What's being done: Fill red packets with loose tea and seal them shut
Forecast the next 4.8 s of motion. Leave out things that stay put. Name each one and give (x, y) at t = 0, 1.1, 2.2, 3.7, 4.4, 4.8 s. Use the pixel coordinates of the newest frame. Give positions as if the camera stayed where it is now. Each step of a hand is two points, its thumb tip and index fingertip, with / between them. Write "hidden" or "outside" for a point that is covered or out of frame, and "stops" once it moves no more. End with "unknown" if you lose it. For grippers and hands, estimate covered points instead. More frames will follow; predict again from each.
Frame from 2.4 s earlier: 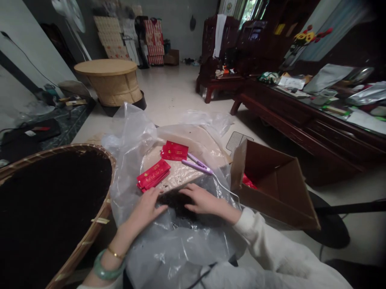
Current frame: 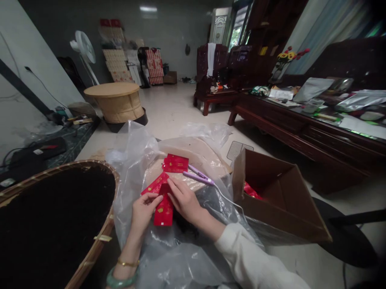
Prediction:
red foil packet with gold label: (164, 206) (168, 202) (173, 211) (169, 205) (164, 206) (159, 206)
handful of dark tea leaves: hidden (185, 222) (185, 222) (185, 191) (168, 199) hidden
left hand: (162, 196)/(158, 197) (160, 200)/(159, 202) (171, 212)/(174, 199) (170, 208)/(166, 194) (168, 208)/(162, 195) (164, 208)/(154, 197)
right hand: (170, 193)/(164, 179) (171, 209)/(166, 204) unknown

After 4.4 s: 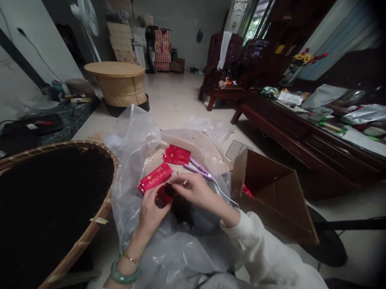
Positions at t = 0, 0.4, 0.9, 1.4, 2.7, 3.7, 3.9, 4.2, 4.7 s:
red foil packet with gold label: (163, 196) (158, 195) (160, 196) (161, 196) (163, 202) (164, 199) (165, 200) (167, 204) (172, 205)
left hand: (167, 198)/(162, 185) (163, 198)/(153, 186) (164, 200)/(155, 188) (164, 200)/(157, 187) (168, 202)/(164, 188) (169, 205)/(165, 187) (169, 206)/(166, 186) (170, 208)/(169, 188) (174, 209)/(175, 192)
right hand: (175, 186)/(169, 185) (169, 213)/(166, 195) (179, 222)/(169, 206) (180, 209)/(174, 206) (170, 193)/(163, 193) (166, 210)/(163, 201) (167, 208)/(168, 205) (171, 206)/(171, 205) (171, 200)/(177, 199)

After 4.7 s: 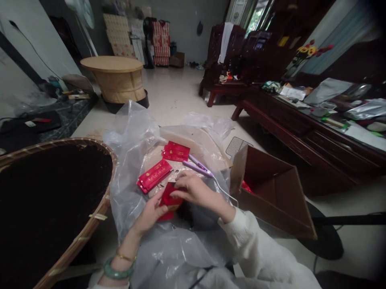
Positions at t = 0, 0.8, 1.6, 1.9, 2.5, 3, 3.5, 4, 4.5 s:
red foil packet with gold label: (169, 201) (171, 197) (161, 203) (162, 202) (161, 201) (159, 202) (160, 205) (167, 203) (173, 207)
left hand: (172, 205)/(173, 188) (173, 199)/(168, 184) (168, 206)/(165, 197) (168, 204)/(168, 194) (169, 202)/(167, 193) (169, 202)/(165, 194) (170, 205)/(168, 202) (172, 207)/(169, 195) (171, 189)/(167, 185)
right hand: (169, 196)/(175, 195) (169, 184)/(174, 191) (185, 215)/(176, 203) (183, 202)/(179, 202) (167, 199)/(156, 193) (169, 196)/(153, 194) (156, 198)/(155, 199) (171, 201)/(167, 196) (171, 186)/(173, 188)

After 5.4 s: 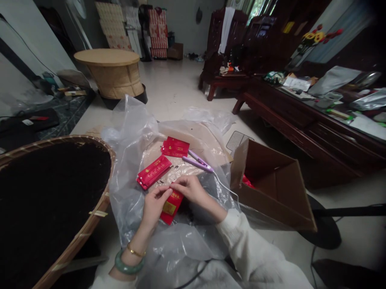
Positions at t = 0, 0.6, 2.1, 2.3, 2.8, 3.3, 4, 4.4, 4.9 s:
red foil packet with gold label: (171, 206) (173, 199) (163, 198) (165, 198) (169, 199) (174, 200) (171, 198) (172, 203) (173, 204)
purple heat sealer: (198, 162) (198, 162) (198, 162) (198, 162) (198, 162) (198, 162) (191, 165) (177, 183) (177, 183)
left hand: (173, 190)/(169, 187) (176, 212)/(176, 196) (171, 200)/(168, 192) (171, 200)/(168, 192) (176, 205)/(170, 192) (178, 188)/(175, 183) (177, 191)/(173, 184) (179, 194)/(174, 187) (181, 195)/(176, 190)
right hand: (170, 184)/(172, 188) (177, 179)/(177, 185) (173, 195)/(170, 193) (176, 189)/(174, 188) (171, 198)/(169, 192) (173, 183)/(175, 186) (187, 172)/(186, 163) (173, 187)/(173, 186) (173, 186)/(176, 187)

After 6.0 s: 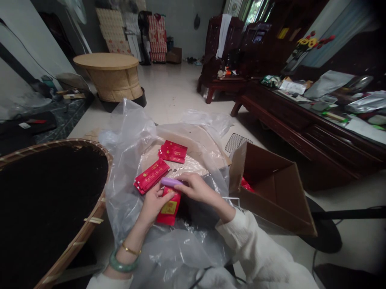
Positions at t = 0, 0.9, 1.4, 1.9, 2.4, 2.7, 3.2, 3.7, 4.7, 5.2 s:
red foil packet with gold label: (169, 206) (157, 193) (167, 204) (164, 200) (166, 200) (164, 198) (165, 202) (165, 206) (164, 202) (166, 205)
purple heat sealer: (177, 185) (194, 164) (199, 169) (199, 169) (195, 166) (188, 171) (177, 184) (176, 186) (190, 165) (197, 169)
left hand: (175, 191)/(172, 181) (158, 176)/(156, 175) (164, 182)/(166, 187) (160, 184)/(161, 183) (169, 192)/(164, 187) (168, 189)/(164, 184) (169, 187)/(165, 181) (170, 187)/(167, 184) (168, 185)/(165, 182) (168, 187)/(165, 190)
right hand: (173, 186)/(171, 186) (192, 169)/(193, 161) (166, 184)/(165, 187) (172, 186)/(170, 186) (190, 171)/(194, 159) (184, 178)/(182, 167) (172, 188)/(169, 183) (172, 190)/(169, 185) (184, 171)/(184, 162) (167, 189)/(170, 194)

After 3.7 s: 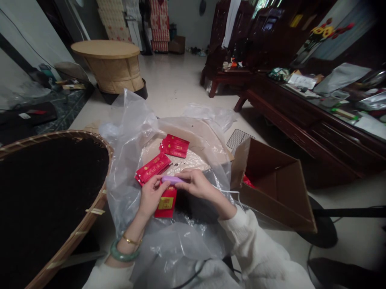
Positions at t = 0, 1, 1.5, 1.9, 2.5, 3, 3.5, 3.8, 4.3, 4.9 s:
red foil packet with gold label: (166, 200) (165, 195) (166, 199) (183, 187) hidden hidden hidden hidden hidden hidden
purple heat sealer: (177, 181) (191, 160) (199, 163) stops
red foil packet with gold label: (154, 168) (154, 168) (154, 168) (154, 168) (159, 165) (157, 168) (161, 177) (161, 189) (162, 192) (171, 177)
left hand: (171, 181)/(168, 178) (169, 179)/(166, 176) (169, 181)/(166, 184) (159, 174)/(162, 173) (158, 171)/(157, 167) (150, 165)/(153, 164) (156, 175)/(155, 170) (161, 175)/(159, 175) (161, 179)/(161, 174) (155, 172)/(158, 169)
right hand: (173, 185)/(169, 179) (185, 165)/(186, 157) (167, 183)/(170, 188) (199, 172)/(199, 175) (176, 171)/(174, 169) (163, 164)/(164, 151) (167, 165)/(164, 158) (167, 173)/(160, 163) (168, 176)/(167, 179) (173, 182)/(168, 182)

